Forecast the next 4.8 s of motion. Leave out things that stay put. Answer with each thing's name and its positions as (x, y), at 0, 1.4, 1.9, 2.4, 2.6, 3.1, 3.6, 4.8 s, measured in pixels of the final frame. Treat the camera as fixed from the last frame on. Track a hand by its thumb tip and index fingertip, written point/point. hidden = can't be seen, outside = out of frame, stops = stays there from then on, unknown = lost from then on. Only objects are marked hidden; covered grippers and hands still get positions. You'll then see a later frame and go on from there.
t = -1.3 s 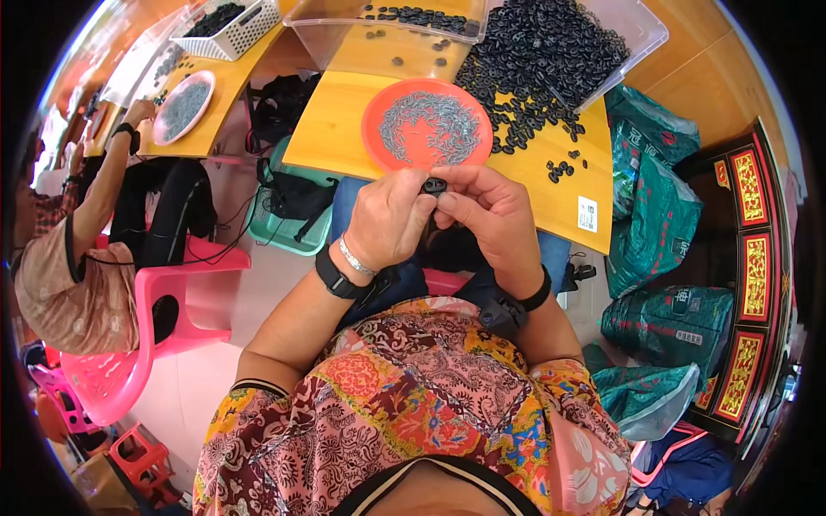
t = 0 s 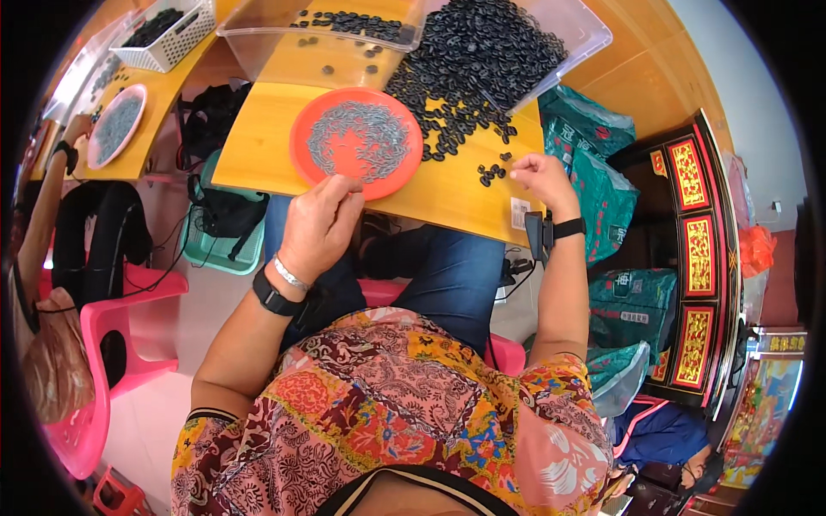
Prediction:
small black plastic insert: hidden (377, 182) (363, 191) (367, 198) (368, 200) hidden hidden (351, 184)
left hand: (358, 195)/(356, 191) (373, 199)/(372, 192) (354, 195)/(355, 199) (368, 206)/(366, 208) (364, 203)/(362, 209) (366, 211)/(365, 209) (369, 213)/(366, 211) (345, 187)/(349, 192)
right hand: (513, 172)/(514, 170) (389, 179)/(384, 179) (372, 189)/(371, 189) (377, 193)/(377, 194) (381, 172)/(382, 174) (379, 137)/(374, 134) (389, 145)/(391, 143) (378, 171)/(372, 167)

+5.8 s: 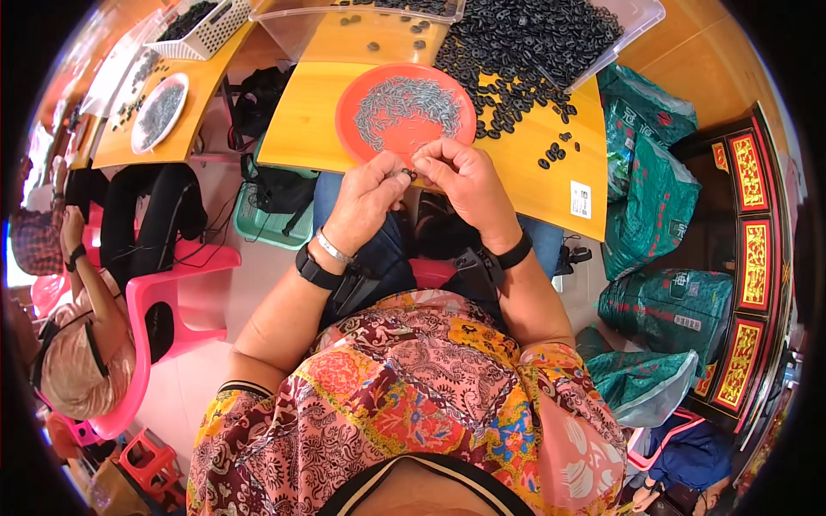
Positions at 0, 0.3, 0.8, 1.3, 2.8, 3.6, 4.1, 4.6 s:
small black plastic insert: (409, 174) (409, 177) (406, 175) (383, 156) (391, 164) (412, 175) stops
black oval cord lock shell: hidden hidden hidden hidden (505, 135) (426, 160) (422, 162) (418, 165)
left hand: (404, 178)/(404, 183) (405, 180)/(404, 184) (405, 180)/(406, 188) (380, 159)/(383, 169) (386, 167)/(388, 177) (407, 178)/(408, 186) stops
right hand: (421, 162)/(416, 163) (420, 165)/(416, 167) (418, 167)/(417, 169) (511, 133)/(513, 130) (507, 140)/(502, 137) (440, 159)/(433, 150) (435, 163)/(429, 154) (430, 165)/(423, 155)

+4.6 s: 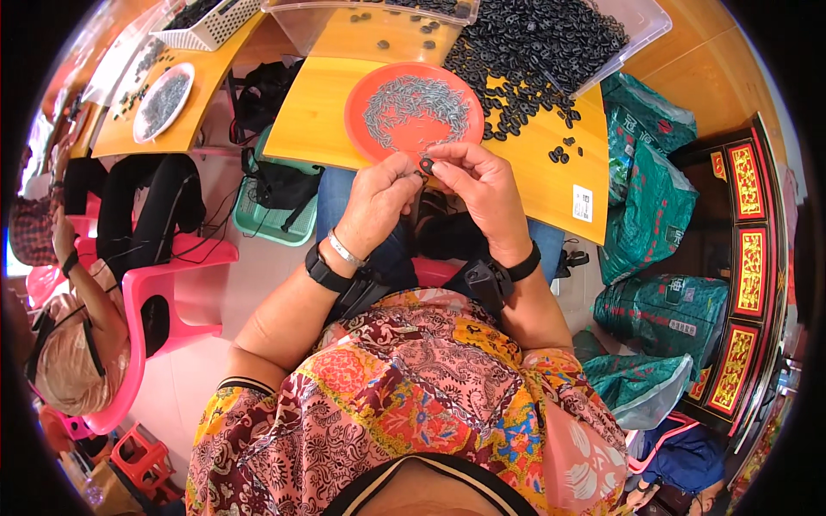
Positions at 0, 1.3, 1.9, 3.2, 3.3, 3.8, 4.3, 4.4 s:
black oval cord lock shell: (427, 164) (444, 169) (429, 168) (423, 163) stops
right hand: (439, 164)/(432, 154) (446, 175)/(443, 163) (440, 165)/(434, 161) (429, 171)/(425, 159) (431, 171)/(427, 159) (435, 171)/(428, 159) (420, 183)/(422, 161) (421, 180)/(424, 160)

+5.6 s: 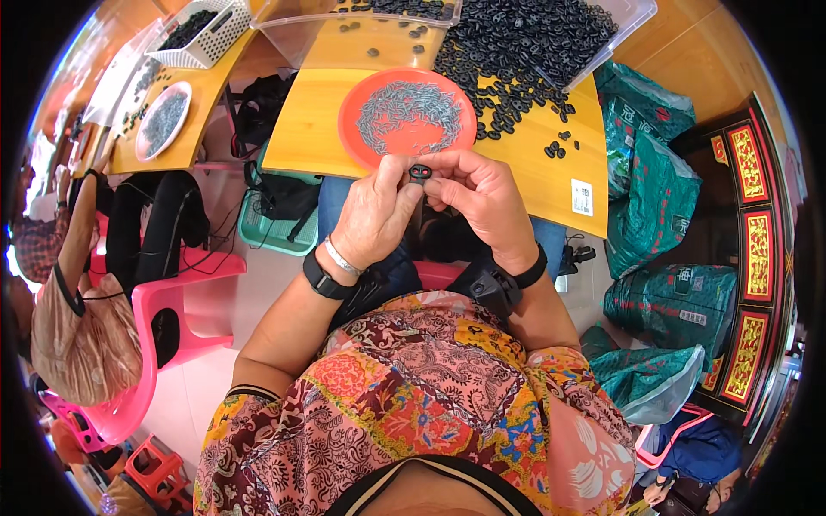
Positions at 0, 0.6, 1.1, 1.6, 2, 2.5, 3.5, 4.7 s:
left hand: (414, 187)/(415, 160) (411, 191)/(408, 178) (405, 169)/(397, 150) (410, 174)/(405, 163) (418, 182)/(412, 173) (413, 184)/(409, 177) (428, 193)/(424, 189) (382, 156)/(387, 158)
right hand: (430, 183)/(420, 164) (423, 187)/(416, 175) (451, 41)/(446, 25) (518, 92)/(516, 88) (496, 136)/(496, 129) (565, 124)/(567, 123) (452, 172)/(449, 160) (423, 123)/(430, 124)

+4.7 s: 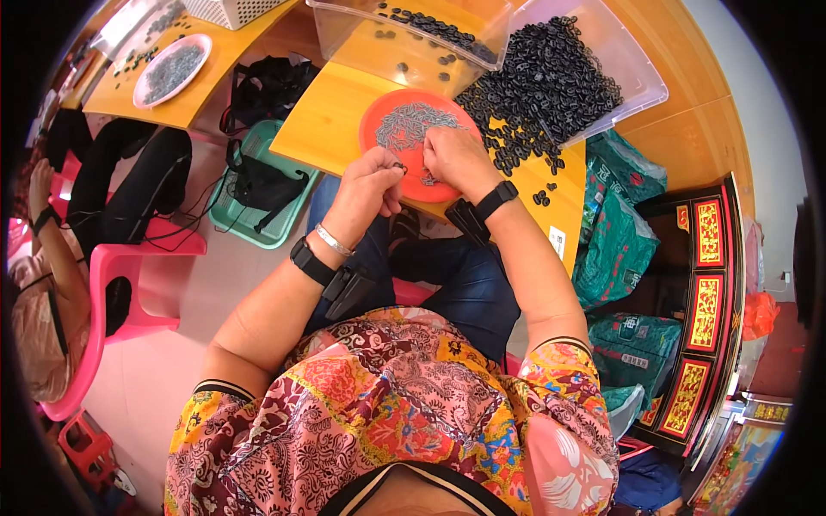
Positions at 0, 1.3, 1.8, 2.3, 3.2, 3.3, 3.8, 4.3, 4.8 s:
small black plastic insert: (399, 168) (422, 193) (417, 194) (412, 194) (410, 182) (410, 183) (411, 186) (410, 185) hidden
left hand: (395, 172)/(399, 175) (418, 197)/(417, 202) (414, 198)/(410, 205) (413, 196)/(410, 206) (406, 183)/(404, 191) stops
right hand: (431, 149)/(436, 151) (434, 179)/(428, 186) (430, 182)/(425, 188) (423, 188)/(421, 197) (491, 175)/(491, 169) (489, 173)/(489, 168) (491, 171)/(483, 159) (477, 176)/(473, 167) (496, 170)/(487, 159)

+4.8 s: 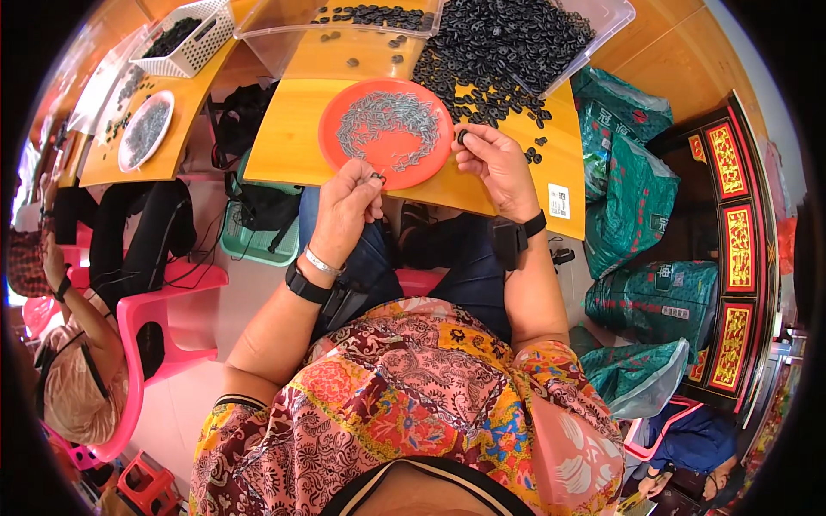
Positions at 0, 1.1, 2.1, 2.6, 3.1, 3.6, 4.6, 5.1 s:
black oval cord lock shell: (462, 137) (427, 153) (397, 171) (399, 167) (389, 176) (388, 172) (384, 191) (384, 188)
right hand: (469, 137)/(459, 129) (442, 153)/(424, 141) (407, 173)/(397, 166) (408, 169)/(399, 159) (399, 177)/(390, 170) (388, 190)/(388, 168) (396, 207)/(380, 184) (392, 200)/(380, 185)

